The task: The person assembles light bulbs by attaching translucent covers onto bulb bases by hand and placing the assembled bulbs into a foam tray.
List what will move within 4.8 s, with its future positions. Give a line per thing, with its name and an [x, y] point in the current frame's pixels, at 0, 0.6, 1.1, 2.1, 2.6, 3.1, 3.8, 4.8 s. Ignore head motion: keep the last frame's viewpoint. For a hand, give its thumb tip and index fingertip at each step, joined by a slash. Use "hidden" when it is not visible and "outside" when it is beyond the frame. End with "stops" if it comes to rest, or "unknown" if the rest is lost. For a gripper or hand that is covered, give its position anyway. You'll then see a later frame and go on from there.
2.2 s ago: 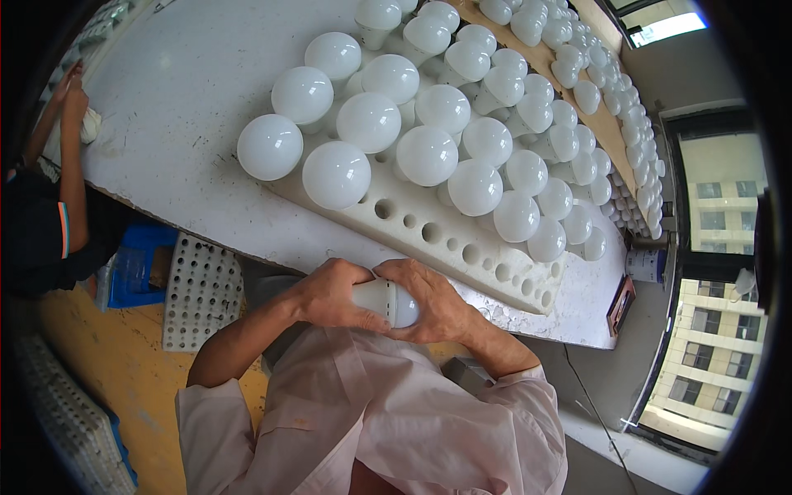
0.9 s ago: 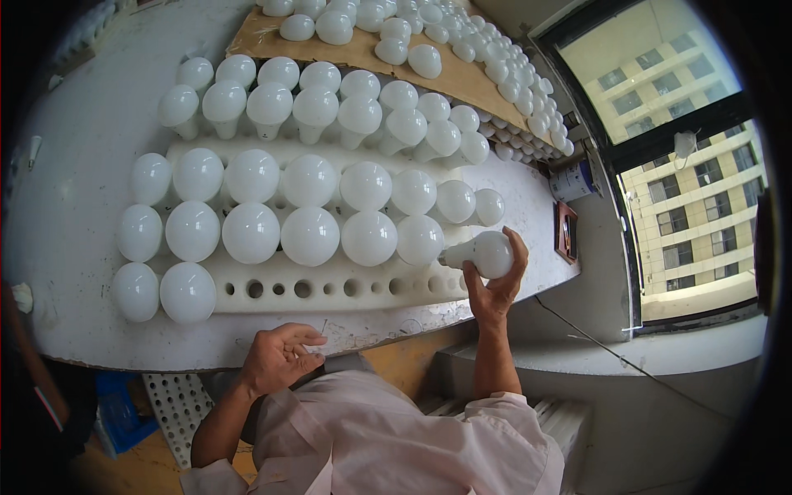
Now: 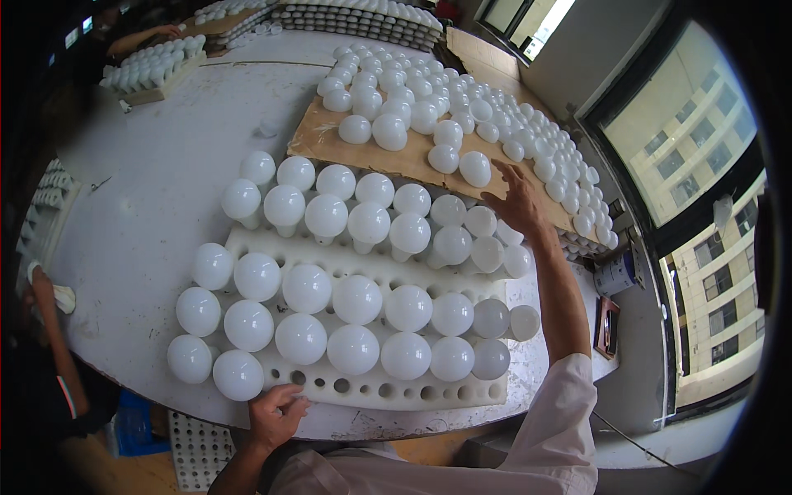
translucent bulb cover: hidden [511, 153] [553, 323] [543, 335] [541, 352] [537, 391] [353, 438] [339, 452]
white LED bulb base: hidden hidden hidden [124, 292] [145, 290] [155, 403] [316, 445] [319, 452]
left hand: [300, 403]/[297, 391] [321, 405]/[315, 385] [319, 401]/[313, 381] [122, 328]/[107, 298] [151, 307]/[134, 281] [182, 416]/[174, 377] [326, 476]/[333, 441] [331, 477]/[320, 449]
right hand: [489, 197]/[495, 161] [501, 164]/[521, 140] [549, 314]/[561, 309] [533, 324]/[539, 322] [570, 351]/[568, 344] [531, 416]/[568, 345] [360, 467]/[354, 410] [340, 473]/[320, 427]

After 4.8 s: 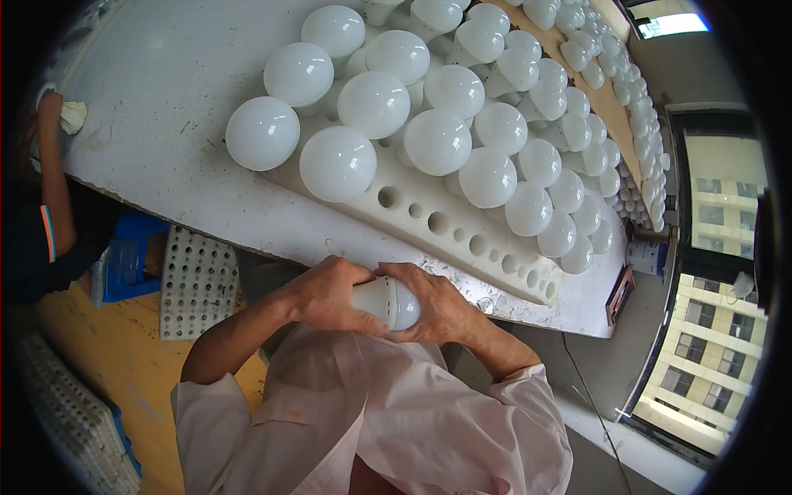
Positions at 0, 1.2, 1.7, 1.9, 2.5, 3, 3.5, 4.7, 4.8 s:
translucent bulb cover: [406, 304] [404, 194] [410, 200] stops
translucent bulb cover: hidden hidden hidden hidden hidden [623, 95] [624, 118] [602, 234] [533, 274]
left hand: [381, 337]/[368, 298] [359, 284]/[372, 258] [316, 257]/[317, 237] [261, 219]/[264, 208] [250, 183]/[248, 179] [249, 179]/[247, 171] [250, 175]/[250, 169] [264, 173]/[263, 168] [261, 177]/[261, 171]
right hand: [386, 334]/[383, 268] [403, 240]/[429, 188] [451, 255]/[477, 217] [551, 197]/[581, 161] [581, 87]/[592, 71] [604, 96]/[622, 76] [602, 129]/[627, 96] [568, 253]/[620, 203] [506, 284]/[543, 243]

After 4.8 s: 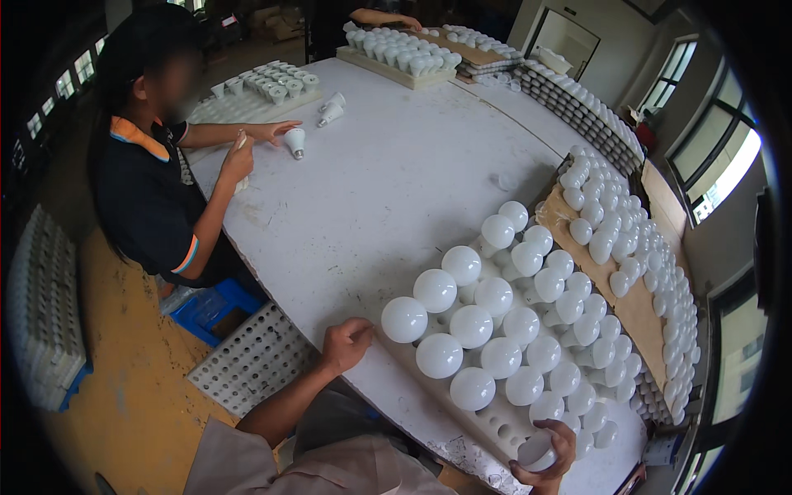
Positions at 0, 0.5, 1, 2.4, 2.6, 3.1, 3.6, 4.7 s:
translucent bulb cover: [537, 450] [495, 446] [493, 439] [454, 447] [438, 450] [438, 451] [455, 441] [440, 448]
white LED bulb base: [295, 141] [295, 141] [346, 221] [422, 410] [427, 416] [426, 421] [415, 427] [410, 436]
left hand: [367, 331]/[368, 327] [349, 293]/[345, 276] [334, 224]/[346, 204] [425, 445]/[426, 414] [432, 447]/[425, 409] [427, 434]/[423, 407] [402, 462]/[416, 431] [393, 468]/[406, 439]
right hand: [515, 457]/[549, 429] [476, 450]/[499, 424] [471, 449]/[498, 422] [432, 469]/[465, 421] [407, 466]/[454, 421] [405, 466]/[451, 429] [451, 460]/[460, 415] [422, 474]/[440, 426]

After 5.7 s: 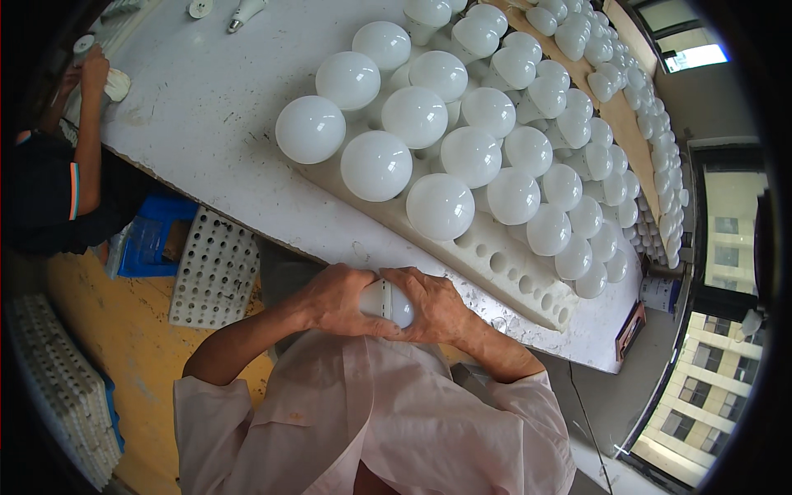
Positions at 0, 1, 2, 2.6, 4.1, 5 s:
translucent bulb cover: [401, 304] [415, 326] [487, 294] [492, 247] stops
white LED bulb base: [374, 299] [388, 317] [445, 281] hidden hidden hidden
white LED bulb base: hidden hidden hidden [181, 49] [200, 130] [209, 131]
translucent bulb cover: hidden hidden hidden hidden [641, 117] [643, 193]
left hand: [392, 335]/[383, 289] [409, 339]/[395, 306] [379, 264]/[383, 274] [305, 223]/[309, 221] [240, 141]/[227, 128] [247, 141]/[230, 128]
right hand: [383, 329]/[387, 271] [400, 330]/[396, 322] [444, 308]/[499, 275] [489, 292]/[526, 271] [650, 113]/[648, 103] [644, 209]/[651, 166]

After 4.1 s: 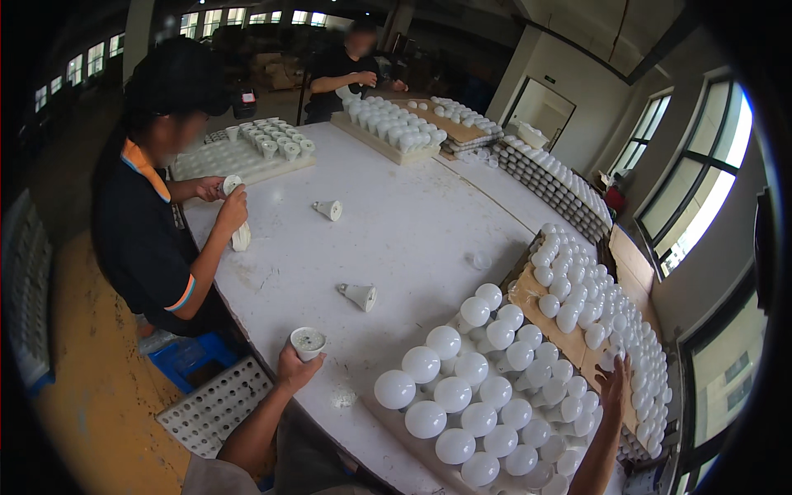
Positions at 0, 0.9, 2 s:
white LED bulb base: [307, 343] [314, 348] [395, 480]
translucent bulb cover: [610, 361] [595, 421] outside
left hand: [318, 356]/[310, 340] [323, 358]/[313, 342] outside/[391, 481]
right hand: [615, 357]/[618, 346] [590, 433]/[607, 399] outside/[438, 483]

